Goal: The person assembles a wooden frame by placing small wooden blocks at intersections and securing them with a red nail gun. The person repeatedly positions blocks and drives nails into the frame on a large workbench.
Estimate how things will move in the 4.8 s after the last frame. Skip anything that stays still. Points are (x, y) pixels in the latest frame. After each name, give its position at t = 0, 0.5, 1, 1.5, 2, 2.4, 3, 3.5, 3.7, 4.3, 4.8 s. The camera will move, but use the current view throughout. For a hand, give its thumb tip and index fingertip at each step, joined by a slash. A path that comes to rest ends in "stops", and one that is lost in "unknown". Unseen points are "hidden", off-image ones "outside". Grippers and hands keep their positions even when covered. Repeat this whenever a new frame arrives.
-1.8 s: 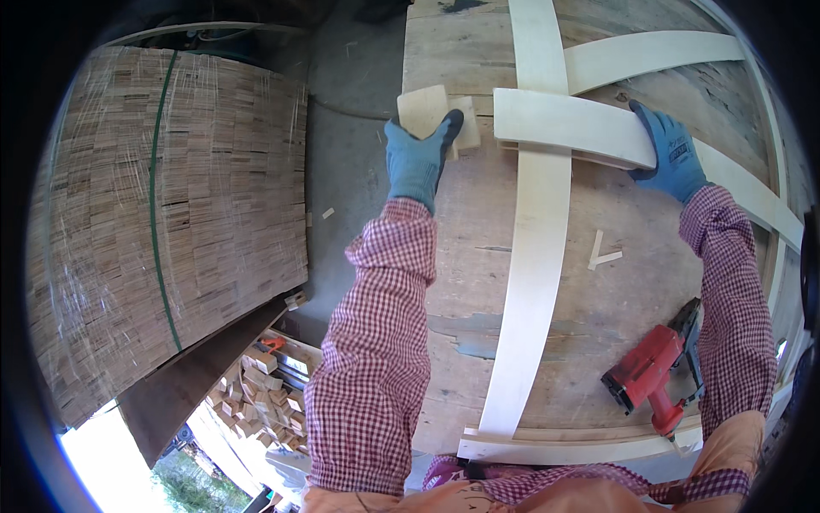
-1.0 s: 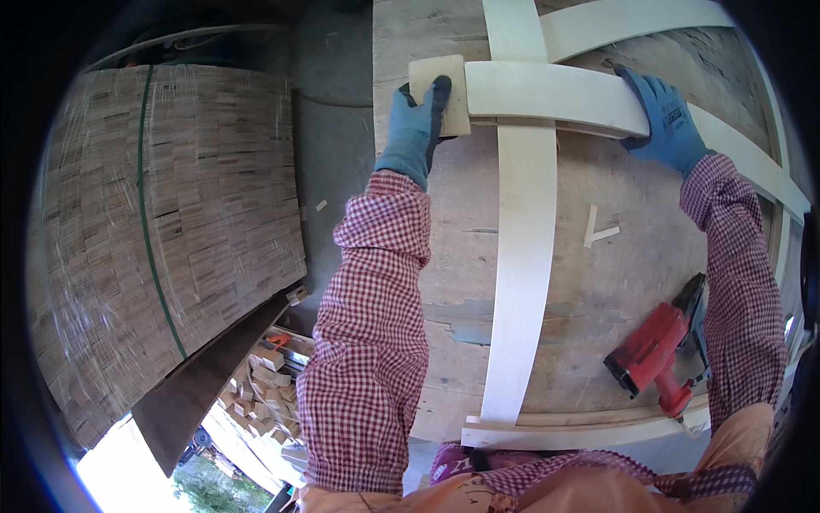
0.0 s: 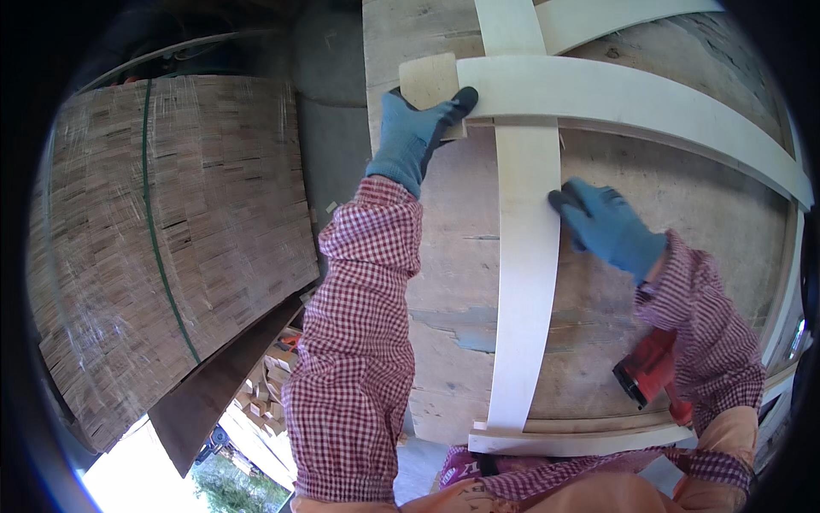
red nail gun: (651, 366) (651, 366) (651, 366) (651, 366) (651, 366) (651, 366) (651, 366) (651, 366) (651, 366) (662, 364) (777, 255)
left hand: (476, 99)/(420, 94) (475, 99)/(417, 94) (481, 98)/(425, 90) (471, 90)/(421, 94) (472, 90)/(429, 89) (470, 95)/(424, 93) (472, 96)/(443, 97) (483, 96)/(430, 99) (477, 100)/(426, 105) (474, 101)/(420, 101) (480, 96)/(427, 99)
right hand: (563, 224)/(560, 199) (542, 200)/(557, 208) (625, 267)/(637, 222) (597, 127)/(583, 49) (594, 125)/(583, 53) (593, 124)/(581, 53) (590, 126)/(574, 50) (688, 322)/(718, 273) (651, 424)/(687, 381) (658, 371)/(701, 344) (750, 305)/(739, 331)

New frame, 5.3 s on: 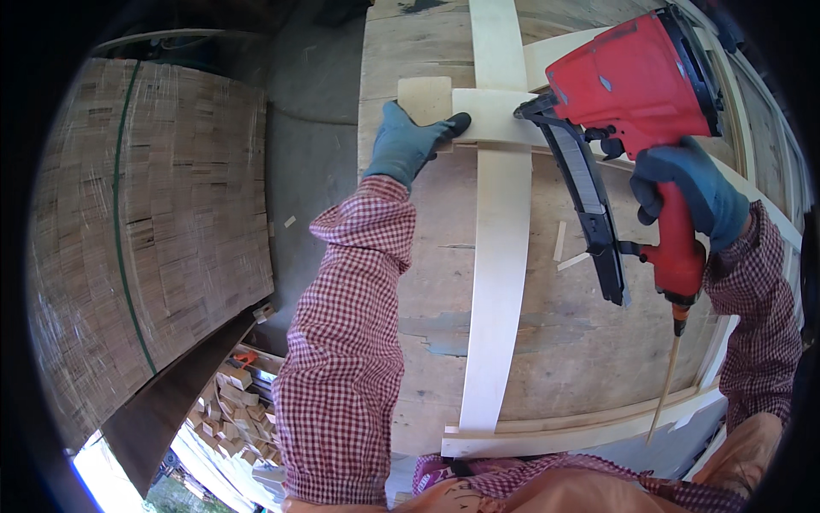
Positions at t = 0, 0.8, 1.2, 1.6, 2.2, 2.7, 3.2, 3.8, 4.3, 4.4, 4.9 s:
small stepped wooden block: (425, 101) (445, 254) (445, 254) (445, 254) (445, 254) (445, 254) (416, 344) (608, 399) (704, 351) (709, 340) (658, 320)
red nail gun: (630, 113) (621, 112) (625, 118) (629, 135) (608, 113) (684, 334) outside (610, 511) (642, 499) (650, 496) (700, 459)
left hand: (465, 119)/(416, 115) (467, 145)/(456, 90) (469, 145)/(462, 91) (467, 143)/(461, 88) (468, 140)/(462, 86) (445, 198)/(400, 137) (422, 351)/(390, 313) (617, 413)/(608, 396) (718, 373)/(711, 365) (722, 360)/(712, 357) (684, 387)/(678, 377)
right hand: (646, 162)/(644, 179) (644, 151)/(651, 181) (644, 170)/(642, 198) (644, 195)/(649, 221) (618, 177)/(621, 201) (645, 359)/(641, 329) outside/(586, 509) (582, 508)/(586, 504) (616, 499)/(615, 498) (622, 496)/(622, 495) (670, 462)/(675, 457)

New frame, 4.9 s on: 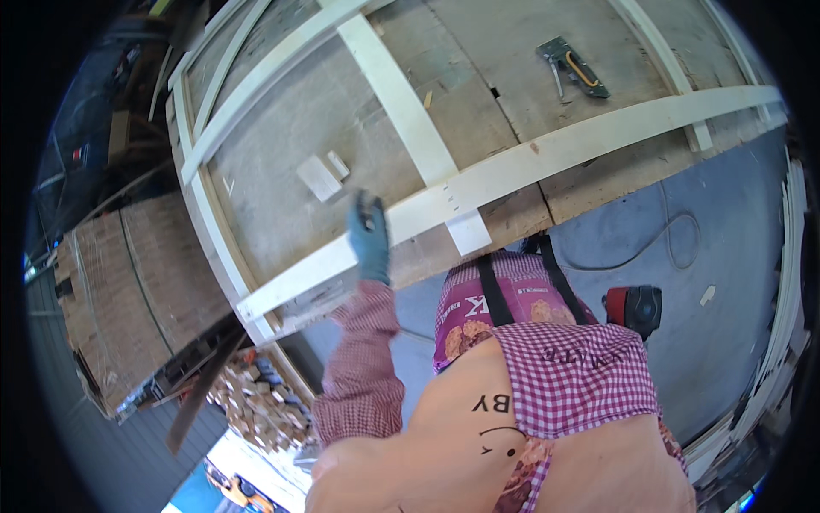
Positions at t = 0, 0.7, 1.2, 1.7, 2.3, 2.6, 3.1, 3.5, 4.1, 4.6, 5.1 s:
red nail gun: (633, 309) (554, 228) (536, 233) (539, 236) (551, 237) (518, 199) (516, 199) (525, 217) (491, 195) (502, 214) (547, 200)
left hand: (375, 206)/(361, 202) (466, 240)/(459, 241) (468, 242)/(464, 243) (469, 241)/(463, 241) (467, 244)/(463, 245) (467, 243)/(463, 242) (468, 243)/(462, 243) (469, 243)/(462, 241) (470, 243)/(464, 242) (474, 244)/(466, 244) (443, 241)/(434, 231)
right hand: (612, 333)/(624, 323) (565, 267)/(566, 227) (537, 275)/(543, 246) (540, 278)/(548, 243) (553, 278)/(550, 256) (522, 237)/(530, 255) (520, 238)/(529, 253) (529, 250)/(539, 269) (497, 230)/(505, 248) (512, 251)/(522, 269) (553, 243)/(556, 257)

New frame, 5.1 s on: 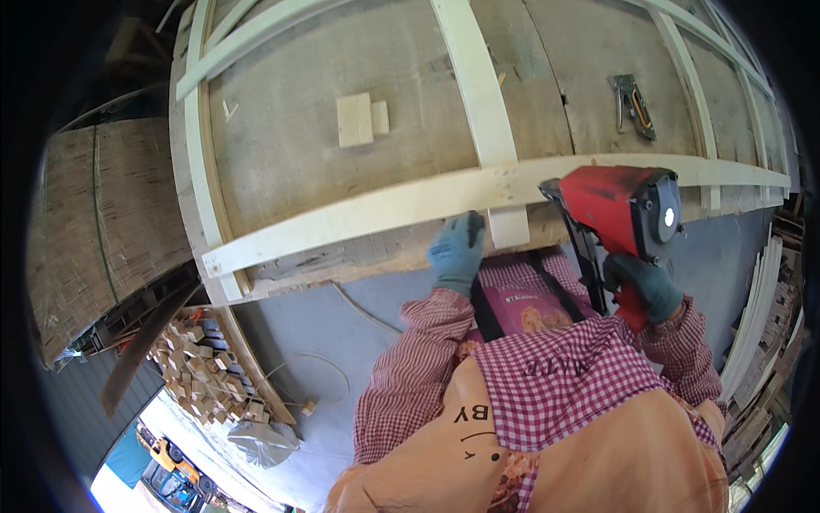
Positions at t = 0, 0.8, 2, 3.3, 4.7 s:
red nail gun: (618, 218) outside outside (698, 329) (734, 215)
left hand: (480, 227)/(473, 214) (452, 192)/(443, 193) (453, 190)/(443, 189) (670, 205)/(666, 207) (683, 201)/(677, 202)
right hand: (614, 258)/(611, 271) outside outside (690, 340)/(691, 336) (735, 234)/(733, 223)

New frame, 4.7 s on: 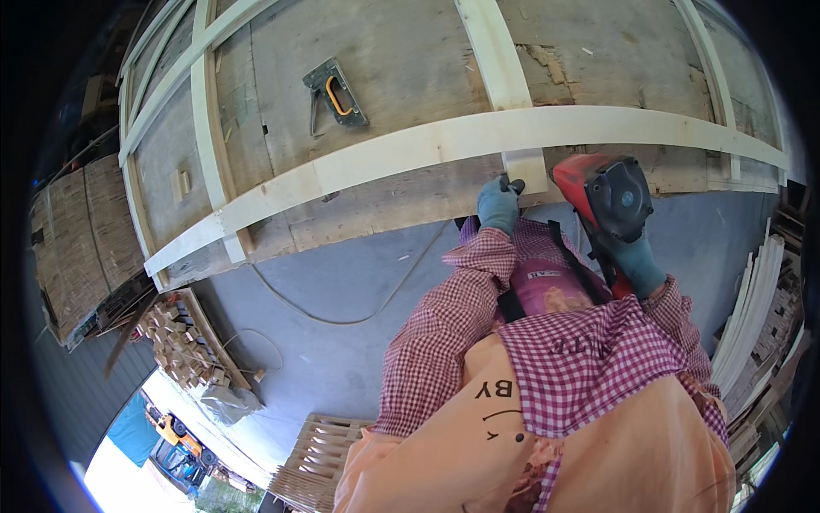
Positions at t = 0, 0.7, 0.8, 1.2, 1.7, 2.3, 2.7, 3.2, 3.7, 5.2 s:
red nail gun: (602, 199) (604, 152) (604, 153) (597, 152) (596, 156) (589, 133) outside outside outside outside
left hand: (515, 183)/(509, 185) (509, 184)/(505, 179) (509, 183)/(504, 178) (513, 183)/(505, 182) (509, 193)/(503, 190) (466, 129)/(455, 136) (466, 142)/(455, 144) (466, 149)/(455, 147) (468, 149)/(457, 149) (467, 133)/(457, 137)
right hand: (599, 233)/(604, 212) (600, 188)/(603, 206) (600, 191)/(604, 209) (596, 188)/(599, 211) (592, 195)/(591, 195) (599, 173)/(577, 144) outside outside outside outside

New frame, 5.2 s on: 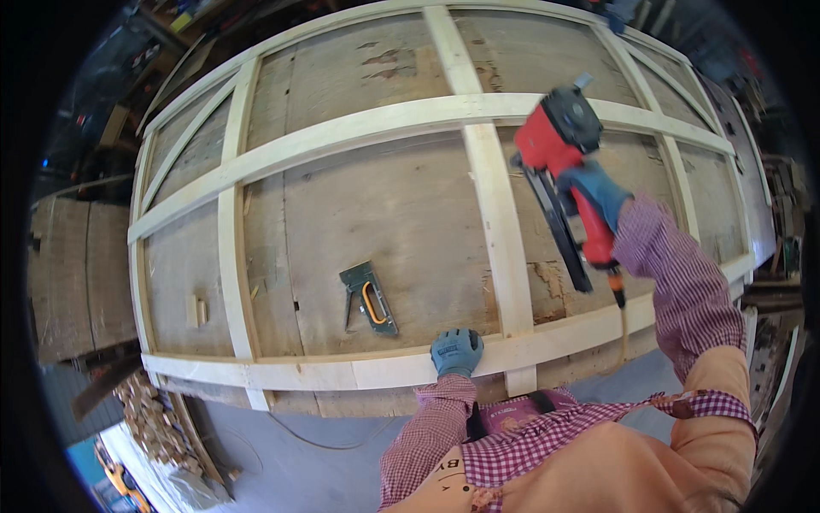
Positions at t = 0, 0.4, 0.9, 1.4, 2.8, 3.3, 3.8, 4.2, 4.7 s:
red nail gun: (559, 147) (644, 380) (660, 439) (710, 360) (728, 319) (727, 294) stops
left hand: (477, 337)/(467, 337) (460, 326)/(450, 329) (619, 356)/(617, 346) (675, 323)/(667, 323) stops
right hand: (560, 180)/(560, 180) (637, 409)/(637, 398) (652, 453)/(652, 447) (703, 372)/(703, 365) (727, 337)/(725, 339) (725, 313)/(725, 320) stops

